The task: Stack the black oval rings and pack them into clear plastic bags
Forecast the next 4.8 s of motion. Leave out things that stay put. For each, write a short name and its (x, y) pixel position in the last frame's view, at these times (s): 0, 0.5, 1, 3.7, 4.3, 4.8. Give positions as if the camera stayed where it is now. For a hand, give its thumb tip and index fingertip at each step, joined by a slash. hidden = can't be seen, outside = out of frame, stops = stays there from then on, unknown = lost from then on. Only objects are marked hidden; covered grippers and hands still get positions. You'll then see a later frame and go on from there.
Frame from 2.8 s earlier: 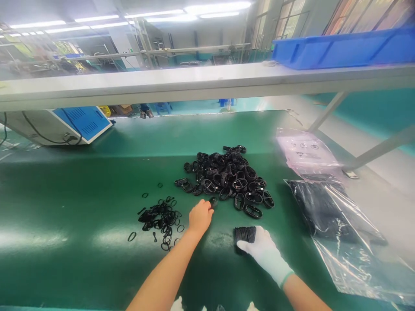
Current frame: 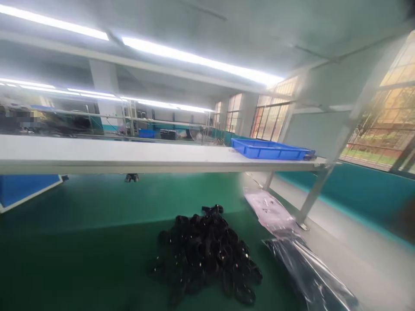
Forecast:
clear plastic bag of black coils: (308, 272) (308, 272) (308, 272) (331, 299) stops
left hand: (230, 306)/(228, 271) outside outside outside outside outside

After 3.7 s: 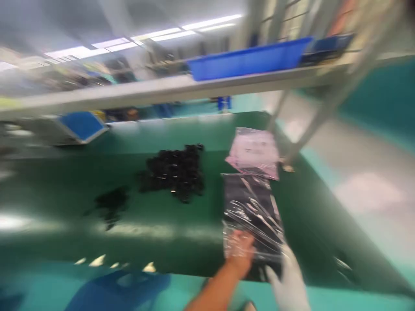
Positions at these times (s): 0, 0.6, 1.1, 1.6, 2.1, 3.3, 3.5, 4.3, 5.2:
stack of black oval coils: (254, 244) (266, 241) (266, 240) (262, 237) (260, 233) (259, 227) (260, 227) (262, 224) (261, 229)
clear plastic bag of black coils: (252, 216) (252, 215) (252, 216) (249, 214) (249, 212) (250, 211) (249, 212) (248, 210) (247, 200)
left hand: (248, 245)/(248, 236) (255, 242)/(257, 233) (259, 244)/(257, 236) (256, 242)/(254, 235) (260, 240)/(254, 225) (255, 237)/(255, 228) (256, 234)/(256, 229) (259, 237)/(254, 226) (232, 279)/(235, 274)
right hand: (267, 262)/(270, 245) (286, 273)/(289, 247) (282, 269)/(293, 247) (283, 273)/(278, 245) (274, 271)/(269, 239) (273, 260)/(262, 228) (274, 260)/(261, 228) (279, 254)/(274, 227) (284, 282)/(278, 282)

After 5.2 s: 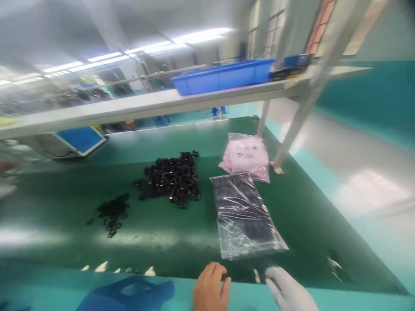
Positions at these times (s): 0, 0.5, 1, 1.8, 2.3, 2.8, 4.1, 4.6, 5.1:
left hand: (223, 277)/(226, 272) (174, 205)/(181, 204) (164, 221)/(166, 224) (123, 192)/(129, 188) (141, 192)/(144, 187) (154, 219)/(159, 209) (136, 202)/(140, 199) (154, 229)/(154, 230) (153, 230)/(152, 230)

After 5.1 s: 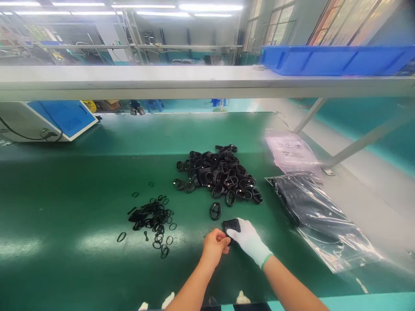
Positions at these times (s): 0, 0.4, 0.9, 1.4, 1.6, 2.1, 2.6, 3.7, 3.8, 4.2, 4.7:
black oval coil: (215, 211) (215, 211) (216, 229) hidden hidden hidden hidden hidden hidden hidden hidden
black oval coil: hidden hidden hidden hidden hidden (216, 229) (211, 202) stops
left hand: (229, 240)/(226, 240) (224, 245)/(225, 229) (219, 244)/(218, 216) (223, 252)/(221, 222) (224, 253)/(222, 223) (219, 241)/(220, 214) (205, 208)/(210, 205) (225, 247)/(226, 222) (226, 247)/(227, 222) (222, 249)/(222, 221) (220, 235)/(218, 213)
right hand: (231, 230)/(233, 225) (232, 236)/(233, 225) (231, 236)/(233, 224) (226, 233)/(235, 223) (224, 235)/(235, 224) (223, 235)/(235, 222) (223, 235)/(235, 222) (233, 227)/(234, 222) (231, 231)/(234, 222) (231, 233)/(235, 221) (225, 236)/(235, 223)

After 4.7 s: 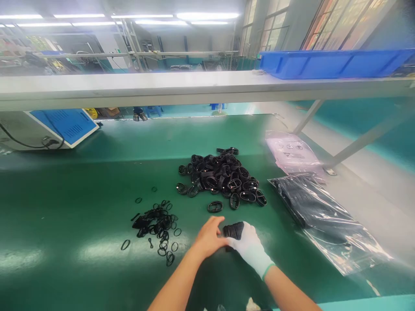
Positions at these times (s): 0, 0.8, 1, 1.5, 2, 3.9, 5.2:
stack of black oval coils: (233, 233) (234, 234) (231, 235) (226, 236) (230, 240) (371, 270) (340, 238)
clear plastic bag of black coils: (322, 220) (322, 220) (322, 220) (322, 220) (322, 220) (322, 220) (329, 211)
black oval coil: (215, 206) (218, 237) hidden hidden hidden hidden hidden
left hand: (227, 238)/(224, 216) (217, 249)/(220, 222) (221, 257)/(223, 228) (224, 252)/(222, 228) (231, 264)/(224, 236) (352, 255)/(350, 257) (342, 251)/(346, 261)
right hand: (231, 239)/(240, 226) (232, 239)/(240, 227) (233, 240)/(241, 227) (227, 244)/(243, 217) (229, 249)/(244, 220) (404, 301)/(352, 238) (338, 242)/(350, 226)

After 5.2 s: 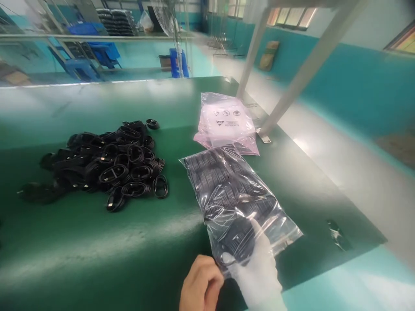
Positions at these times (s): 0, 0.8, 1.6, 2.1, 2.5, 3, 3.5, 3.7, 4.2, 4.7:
stack of black oval coils: (237, 240) (241, 233) (240, 239) (244, 236) (242, 245) (235, 246) (223, 252) (224, 237) (231, 232) (222, 242)
clear plastic bag of black coils: (235, 203) (232, 196) (226, 193) (225, 194) (230, 197) (227, 201) (220, 202) (218, 198) (219, 195) (221, 201)
left hand: (217, 275)/(222, 287) (215, 254)/(216, 266) (216, 257)/(237, 238) (238, 215)/(247, 208) (232, 261)/(229, 240) (219, 282)/(225, 292) (204, 284)/(214, 254) (226, 250)/(232, 221) (231, 244)/(229, 218) (204, 278)/(209, 284)
right hand: (231, 249)/(254, 219) (231, 240)/(257, 218) (234, 255)/(253, 215) (238, 261)/(255, 222) (244, 259)/(262, 224) (234, 257)/(252, 226) (242, 249)/(233, 227) (245, 246)/(237, 219) (252, 247)/(244, 224) (234, 259)/(225, 249)

